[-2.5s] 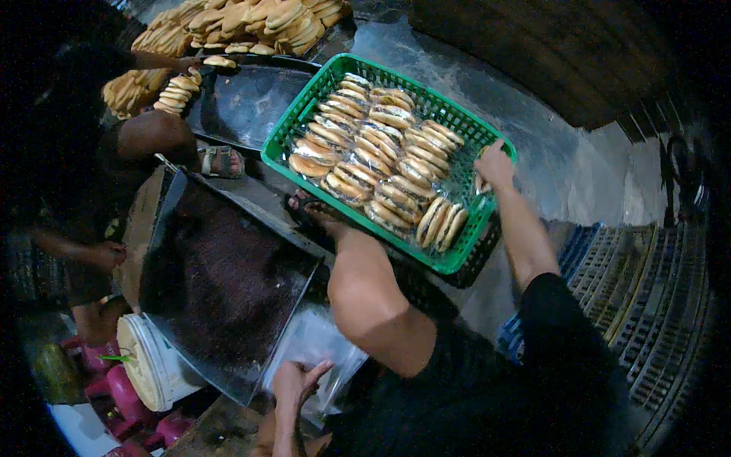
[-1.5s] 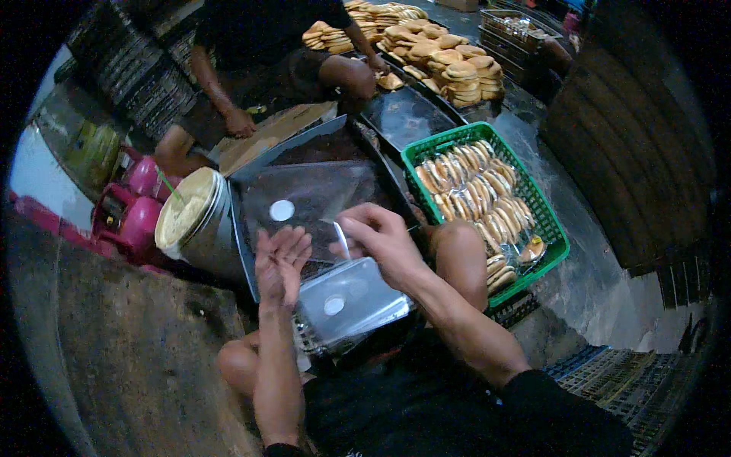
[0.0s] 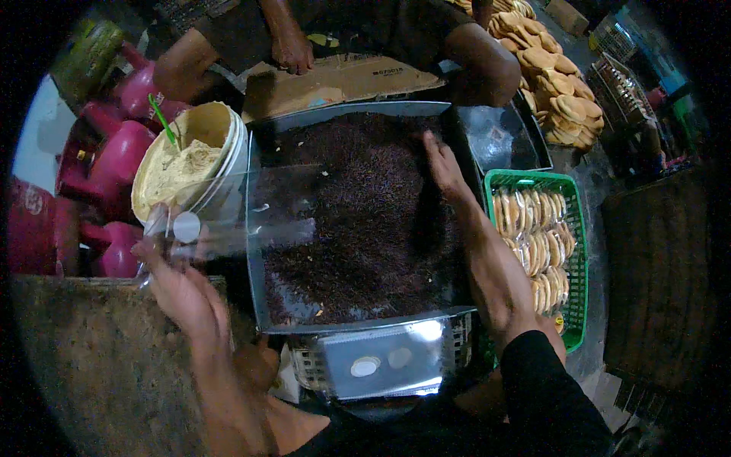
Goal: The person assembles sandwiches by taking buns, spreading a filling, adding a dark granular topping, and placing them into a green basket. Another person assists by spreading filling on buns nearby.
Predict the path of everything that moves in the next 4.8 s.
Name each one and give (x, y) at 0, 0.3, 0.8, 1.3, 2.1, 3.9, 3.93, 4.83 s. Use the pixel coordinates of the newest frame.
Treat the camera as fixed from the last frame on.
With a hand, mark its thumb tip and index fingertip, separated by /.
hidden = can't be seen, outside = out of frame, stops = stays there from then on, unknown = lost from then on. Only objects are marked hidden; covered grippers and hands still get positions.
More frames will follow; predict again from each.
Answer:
clear plastic bag: (228, 217) (198, 206) (194, 236) (170, 254) (254, 215) (180, 196) (182, 189) (298, 212)
left hand: (139, 240)/(162, 210) (128, 269)/(156, 231) (147, 296)/(175, 253) (129, 308)/(155, 261) (167, 262)/(202, 233) (129, 259)/(161, 222) (128, 254)/(162, 217) (213, 210)/(251, 204)
right hand: (428, 137)/(425, 132) (442, 178)/(441, 162) (341, 180)/(342, 147) (318, 184)/(317, 165) (393, 269)/(405, 252) (392, 186)/(409, 149) (407, 183)/(424, 152) (433, 222)/(433, 219)

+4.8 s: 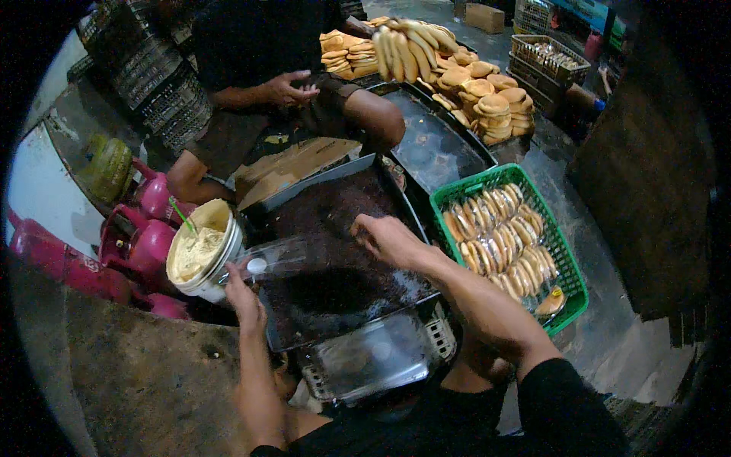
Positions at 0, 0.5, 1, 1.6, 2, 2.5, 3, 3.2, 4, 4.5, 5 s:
clear plastic bag: (280, 258) (315, 252) (276, 265) (279, 278) (280, 273) (290, 272) (291, 259) (312, 254) (276, 284) (277, 305) (276, 295)
left hand: (226, 263)/(250, 259) (251, 256)/(275, 250) (231, 268)/(242, 259) (214, 277)/(236, 289) (214, 266)/(246, 270) (222, 266)/(245, 273) (230, 264)/(250, 272) (244, 253)/(262, 260) (206, 281)/(229, 276) (220, 271)/(244, 278) (204, 282)/(232, 281)
right hand: (357, 236)/(359, 235) (402, 236)/(405, 226) (356, 221)/(360, 204) (342, 307)/(341, 291) (354, 308)/(352, 286) (357, 309)/(351, 288) (365, 309)/(359, 290) (368, 309)/(366, 287) (350, 311)/(345, 288) (356, 311)/(353, 288) (339, 327)/(332, 299)

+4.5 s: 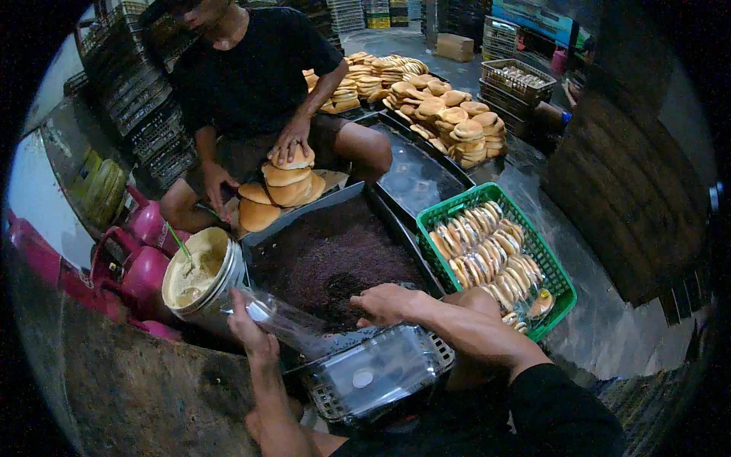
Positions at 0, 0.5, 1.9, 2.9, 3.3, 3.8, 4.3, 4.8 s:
clear plastic bag: (286, 322) (285, 311) (283, 315) (286, 303) (301, 297) (298, 300) (302, 292) (270, 302)
left hand: (227, 290)/(251, 296) (212, 300)/(240, 299) (231, 297)/(250, 303) (233, 291)/(250, 297) (245, 288)/(261, 298) (248, 287)/(265, 295) (256, 278)/(275, 284) (253, 291)/(265, 300)
right hand: (361, 325)/(356, 305) (346, 341)/(336, 316) (353, 330)/(341, 318) (349, 342)/(341, 325) (352, 340)/(343, 321) (370, 329)/(357, 317) (375, 331)/(365, 315) (343, 339)/(337, 318)

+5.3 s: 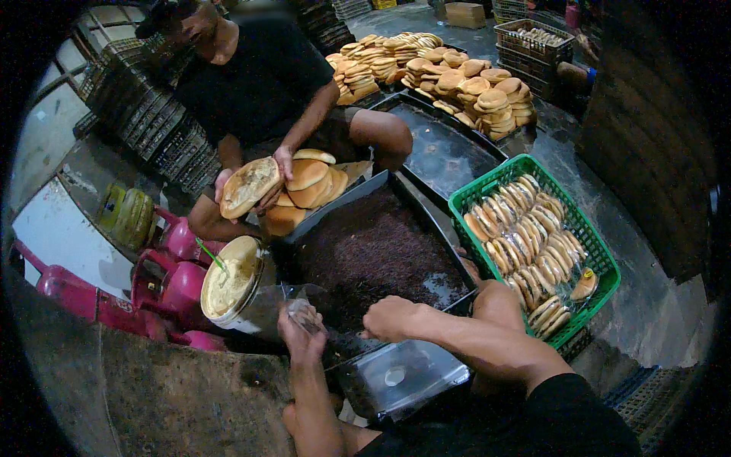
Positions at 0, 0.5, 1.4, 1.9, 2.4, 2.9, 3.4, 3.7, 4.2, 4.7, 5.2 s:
clear plastic bag: (286, 306) (289, 305) (350, 321) (282, 306) (311, 292) (252, 304) (301, 299) (302, 305) (329, 290) (276, 287) (285, 295)
filled bun: hidden hidden (284, 174) (284, 174) (284, 174) (284, 174) (284, 174) (284, 174) (284, 174) (284, 174) (335, 271)
left hand: (281, 300)/(293, 306) (271, 307)/(279, 314) (247, 320)/(277, 334) (244, 311)/(254, 315) (244, 292)/(255, 311) (248, 314)/(254, 310) (251, 315)/(262, 305) (248, 315)/(264, 327) (232, 322)/(256, 320) (214, 344)/(227, 332) (209, 343)/(224, 324)
right hand: (366, 340)/(381, 332) (394, 317)/(394, 295) (383, 328)/(378, 311) (357, 308)/(368, 302) (348, 320)/(352, 311) (402, 300)/(406, 290) (390, 332)/(383, 317) (387, 350)/(381, 334) (467, 189)/(469, 187) (330, 323)/(317, 287) (341, 271)/(352, 258)

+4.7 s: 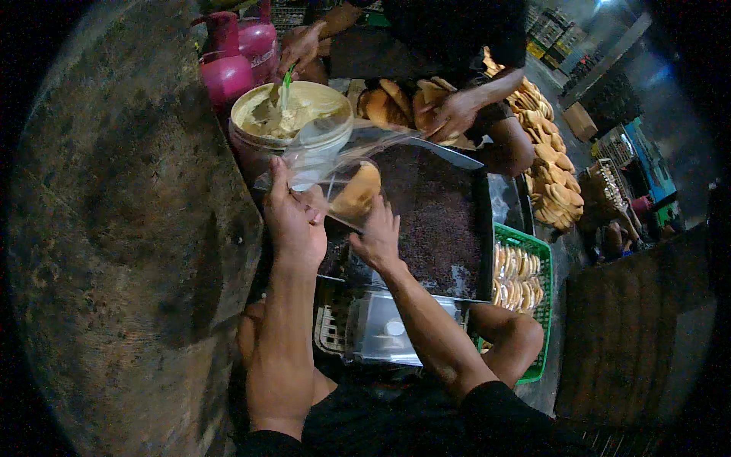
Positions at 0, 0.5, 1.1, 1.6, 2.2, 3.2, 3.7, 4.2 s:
clear plastic bag: (337, 160) (352, 176) (410, 209) (478, 217) (567, 343) (567, 343) (567, 343) hidden
filled bun: (356, 192) (414, 198) (457, 231) (502, 235) (567, 343) (567, 343) (567, 343) hidden
clear plastic bag: hidden hidden (408, 327) (408, 327) (408, 327) (412, 333) (482, 273) (346, 171)
left hand: (270, 160)/(300, 161) (270, 154)/(286, 149) (440, 224)/(416, 194) (511, 250)/(502, 232) (404, 265)/(392, 271) (413, 324)/(391, 327) (459, 259)/(457, 269) (299, 134)/(293, 140)
right hand: (354, 234)/(378, 194) (425, 204)/(433, 202) (497, 248)/(490, 230) (523, 292)/(548, 266) (498, 331)/(511, 334) (552, 263)/(551, 254) (532, 298)/(521, 289) (407, 215)/(409, 205)

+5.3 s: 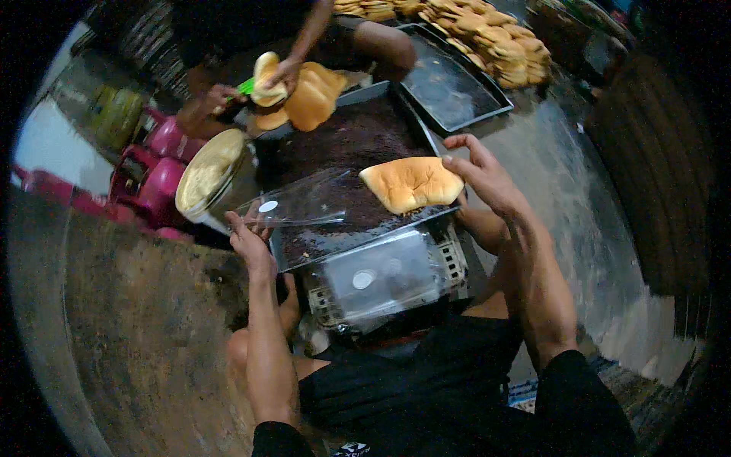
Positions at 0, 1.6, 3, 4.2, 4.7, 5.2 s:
clear plastic bag: (299, 200) (391, 147) (499, 158) (488, 167) stops
filled bun: (412, 184) (384, 129) (489, 144) (488, 167) stops
clear plastic bag: (379, 274) (379, 274) (379, 274) (390, 216) (362, 174) (290, 203)
left hand: (224, 213)/(249, 223) (343, 152)/(370, 147) (504, 123)/(493, 132) (319, 235)/(332, 236) (373, 252)/(331, 231) (234, 209)/(245, 212)

